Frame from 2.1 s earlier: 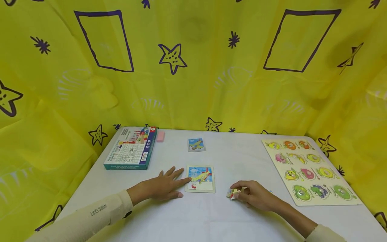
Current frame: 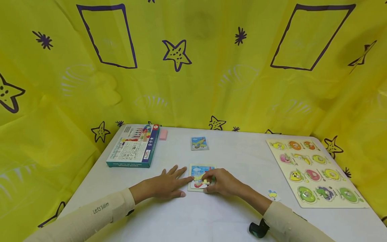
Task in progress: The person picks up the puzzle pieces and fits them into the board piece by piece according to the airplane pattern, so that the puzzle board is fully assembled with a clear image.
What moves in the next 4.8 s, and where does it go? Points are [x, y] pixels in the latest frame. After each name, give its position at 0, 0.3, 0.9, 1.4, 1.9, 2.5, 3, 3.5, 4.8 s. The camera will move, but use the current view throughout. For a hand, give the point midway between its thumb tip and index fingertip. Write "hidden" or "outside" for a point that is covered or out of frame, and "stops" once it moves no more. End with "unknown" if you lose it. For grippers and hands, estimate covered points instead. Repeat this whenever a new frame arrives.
right hand: [206, 187] [206, 186] [208, 186] [209, 186] [209, 186] [209, 186] [230, 176] [266, 186] [276, 198]

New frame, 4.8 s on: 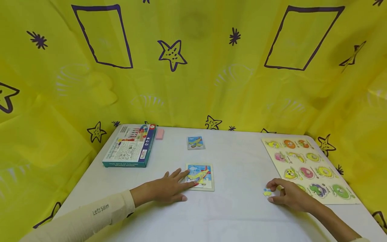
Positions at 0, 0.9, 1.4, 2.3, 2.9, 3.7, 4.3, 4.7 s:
yellow and blue puzzle piece: [268, 193] [266, 193] [252, 193] [228, 190] [217, 186] [206, 182] stops
right hand: [271, 196] [269, 193] [254, 192] [232, 189] [222, 188] [212, 185] stops

